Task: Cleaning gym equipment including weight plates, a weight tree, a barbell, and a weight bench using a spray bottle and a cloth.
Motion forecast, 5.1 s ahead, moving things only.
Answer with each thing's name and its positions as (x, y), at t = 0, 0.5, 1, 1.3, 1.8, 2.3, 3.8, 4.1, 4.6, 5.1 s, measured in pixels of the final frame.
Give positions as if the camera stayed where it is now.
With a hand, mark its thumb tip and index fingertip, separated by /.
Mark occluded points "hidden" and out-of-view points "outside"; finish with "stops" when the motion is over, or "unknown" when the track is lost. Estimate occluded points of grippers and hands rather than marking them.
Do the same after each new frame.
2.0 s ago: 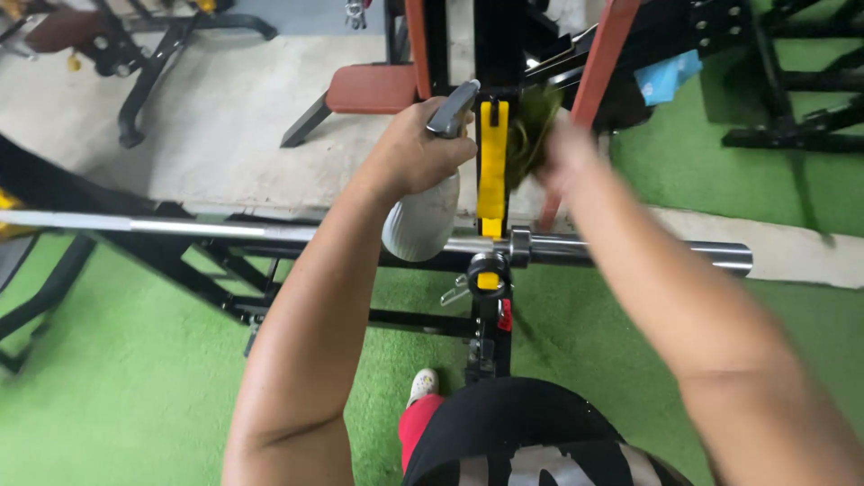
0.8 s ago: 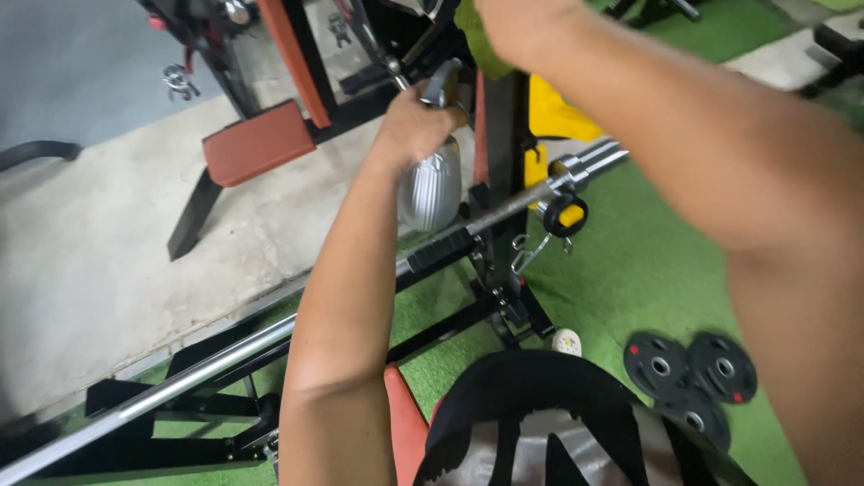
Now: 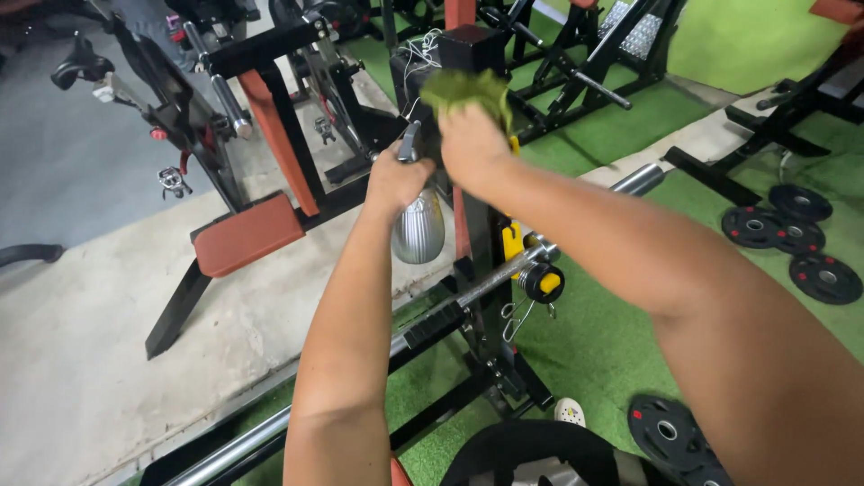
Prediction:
silver ribbed spray bottle: (417, 205) (417, 205) (422, 204) (414, 208) (401, 237) (425, 311) (435, 412) (429, 406) (420, 402) (436, 409)
olive green cloth: (466, 100) (467, 73) (476, 125) (467, 104) (477, 189) (470, 285) (446, 292) (439, 309) (436, 305) (424, 314)
left hand: (431, 165)/(420, 152) (433, 162)/(426, 151) (437, 161)/(430, 149) (427, 166)/(420, 156) (416, 195)/(409, 182) (437, 266)/(428, 246) (433, 372)/(416, 353) (433, 367)/(419, 347) (419, 365)/(404, 347) (434, 371)/(418, 351)
right hand: (455, 159)/(457, 147) (458, 118)/(461, 111) (465, 163)/(468, 151) (462, 151)/(460, 130) (482, 221)/(485, 218) (500, 283)/(483, 276) (471, 297)/(443, 281) (476, 310)/(447, 296) (460, 318)/(436, 299) (453, 321)/(426, 306)

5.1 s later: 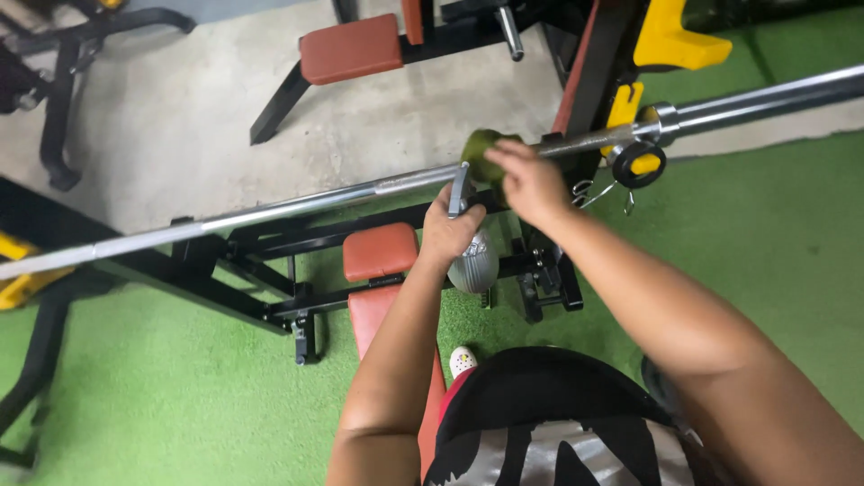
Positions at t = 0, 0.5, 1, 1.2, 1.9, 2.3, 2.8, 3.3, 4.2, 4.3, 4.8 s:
silver ribbed spray bottle: (470, 243) (465, 275) (459, 276) (452, 269) (366, 277) (354, 267) (287, 307) (369, 266) (476, 305) (476, 336) (469, 443)
olive green cloth: (491, 155) (438, 177) (552, 157) (515, 167) (375, 190) (369, 191) (202, 235) (411, 191) (481, 167) (449, 238) (452, 347)
left hand: (481, 209)/(473, 188) (465, 238)/(449, 221) (459, 243)/(442, 222) (452, 232)/(438, 214) (367, 245)/(356, 226) (350, 234)/(338, 220) (269, 278)/(256, 268) (368, 233)/(359, 219) (479, 271)/(464, 253) (475, 301)/(458, 285) (455, 411)/(434, 398)
right hand: (517, 172)/(496, 147) (462, 189)/(434, 175) (572, 169)/(545, 155) (535, 177)/(511, 163) (391, 194)/(381, 170) (394, 199)/(364, 182) (231, 236)/(192, 231) (446, 199)/(407, 193) (492, 199)/(470, 173) (468, 235)/(446, 216) (453, 328)/(444, 325)

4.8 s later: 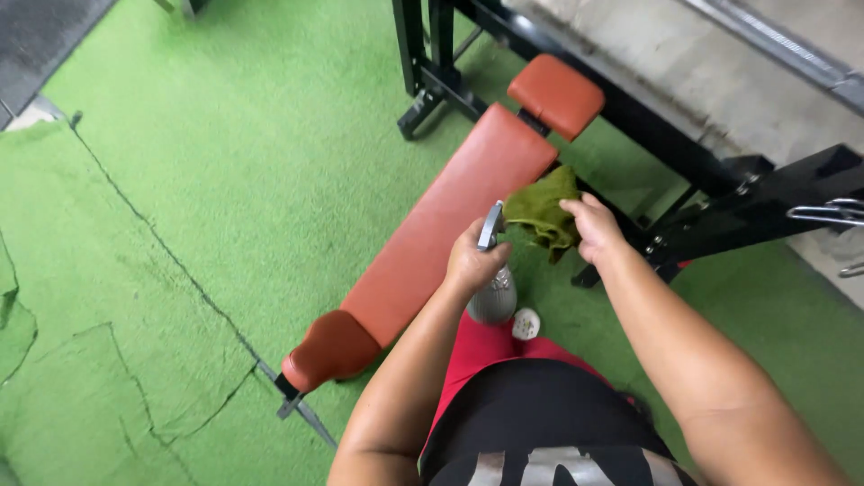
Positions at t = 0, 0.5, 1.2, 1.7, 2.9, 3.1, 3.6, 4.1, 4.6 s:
silver ribbed spray bottle: (491, 274) (495, 214) (473, 176) (501, 162) (491, 166) (471, 187) (443, 232) (421, 250) (454, 243)
olive green cloth: (544, 212) (547, 150) (496, 115) (563, 140) (522, 133) (491, 142) (450, 175) (435, 204) (540, 135)
left hand: (509, 245)/(501, 222) (510, 195)/(505, 179) (487, 162)/(483, 151) (515, 148)/(512, 137) (498, 145)/(489, 139) (475, 166)/(464, 160) (446, 217)/(438, 209) (424, 236)/(416, 227) (459, 232)/(452, 219)
right hand: (564, 199)/(557, 191) (546, 166)/(556, 146) (489, 134)/(480, 116) (570, 156)/(569, 133) (536, 144)/(530, 121) (495, 157)/(487, 129) (460, 177)/(450, 167) (436, 213)/(426, 194) (544, 161)/(543, 132)

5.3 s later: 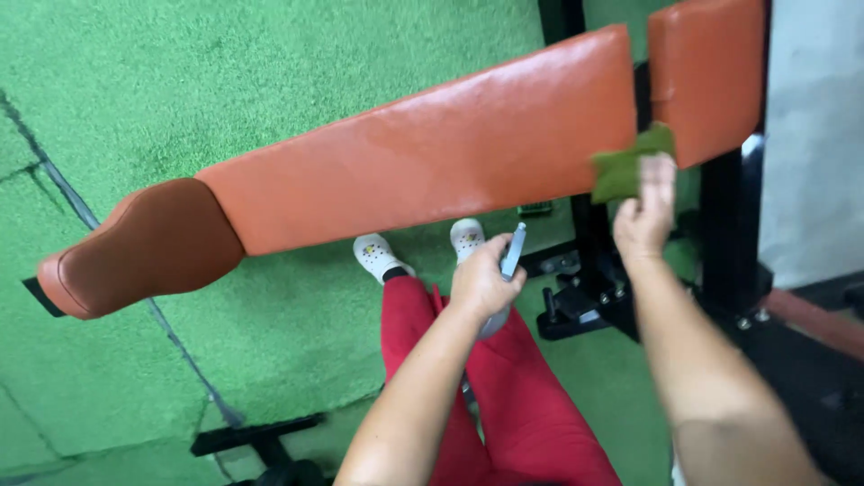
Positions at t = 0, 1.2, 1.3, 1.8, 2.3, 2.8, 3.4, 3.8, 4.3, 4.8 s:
silver ribbed spray bottle: (501, 286) (387, 285) (367, 286) (360, 263) (318, 262) (311, 253) (293, 288) (293, 299) (308, 320) (316, 328)
olive green cloth: (632, 166) (378, 188) (346, 198) (481, 98) (310, 145) (438, 70) (336, 186) (277, 215) (282, 226) (339, 184)
left hand: (521, 272)/(512, 237) (389, 262)/(376, 240) (370, 262)/(356, 240) (360, 239)/(349, 213) (320, 238)/(311, 215) (309, 229)/(302, 205) (287, 266)/(277, 250) (284, 278)/(276, 265) (297, 300)/(284, 289) (300, 306)/(282, 288)
right hand: (625, 199)/(630, 160) (392, 228)/(364, 206) (364, 232)/(337, 217) (475, 147)/(463, 110) (329, 176)/(308, 146) (432, 118)/(432, 75) (361, 220)/(333, 198) (307, 244)/(272, 234) (321, 240)/(286, 245) (369, 217)/(339, 194)

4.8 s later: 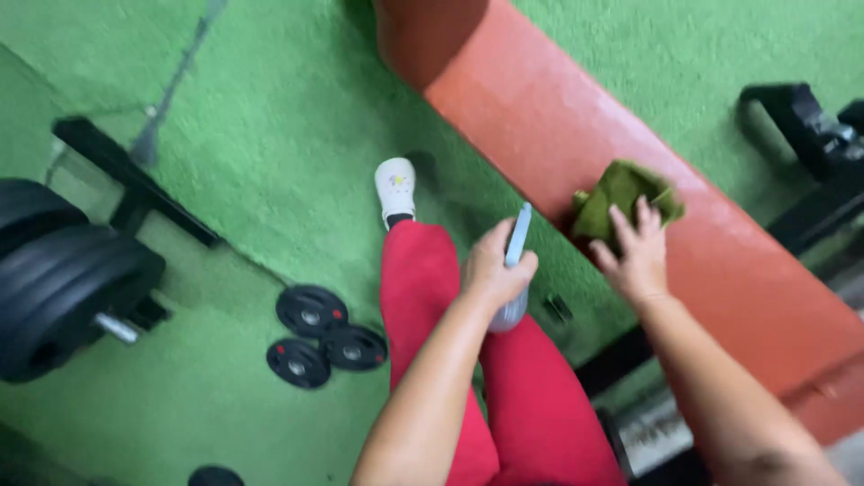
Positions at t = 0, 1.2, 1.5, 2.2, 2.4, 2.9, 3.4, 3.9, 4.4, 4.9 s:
silver ribbed spray bottle: (510, 278) (433, 156) (354, 132) (302, 87) (316, 59) outside outside outside outside outside
olive green cloth: (625, 203) (519, 150) (477, 42) outside outside outside outside outside outside (423, 8)
left hand: (530, 252)/(519, 217) (453, 139)/(458, 109) (379, 102)/(382, 69) (329, 48)/(331, 11) (345, 26)/outside outside outside outside outside outside
right hand: (601, 244)/(614, 207) (503, 175)/(503, 149) (471, 70)/(487, 38) outside outside outside outside outside (446, 3)/(461, 9) (383, 9)/(420, 20)

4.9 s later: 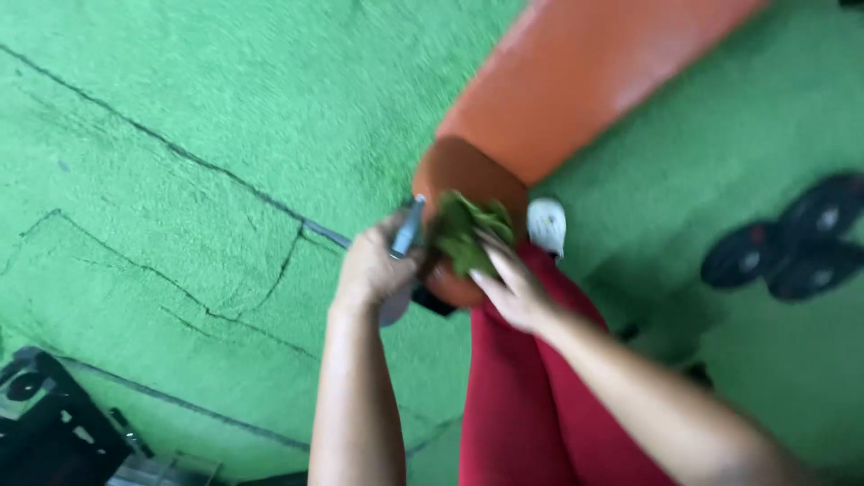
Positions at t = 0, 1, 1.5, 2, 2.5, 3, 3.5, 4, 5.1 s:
silver ribbed spray bottle: (398, 267) (456, 387) (360, 443) (362, 477) (380, 443) (363, 376) (343, 372) (343, 348) (362, 362)
olive green cloth: (471, 232) (534, 194) (473, 308) (446, 316) (448, 314) (420, 257) (422, 264) (400, 246) (394, 296)
left hand: (419, 255)/(411, 218) (472, 381)/(480, 343) (380, 436)/(382, 390) (378, 467)/(377, 422) (399, 436)/(397, 395) (379, 379)/(385, 342) (359, 375)/(367, 339) (350, 345)/(350, 313) (374, 358)/(374, 327)
right hand: (480, 270)/(481, 235) (532, 203)/(525, 195) (466, 322)/(474, 305) (465, 345)/(444, 323) (455, 333)/(455, 307) (433, 286)/(429, 263) (434, 292)/(427, 266) (398, 281)/(404, 270) (393, 329)/(395, 311)

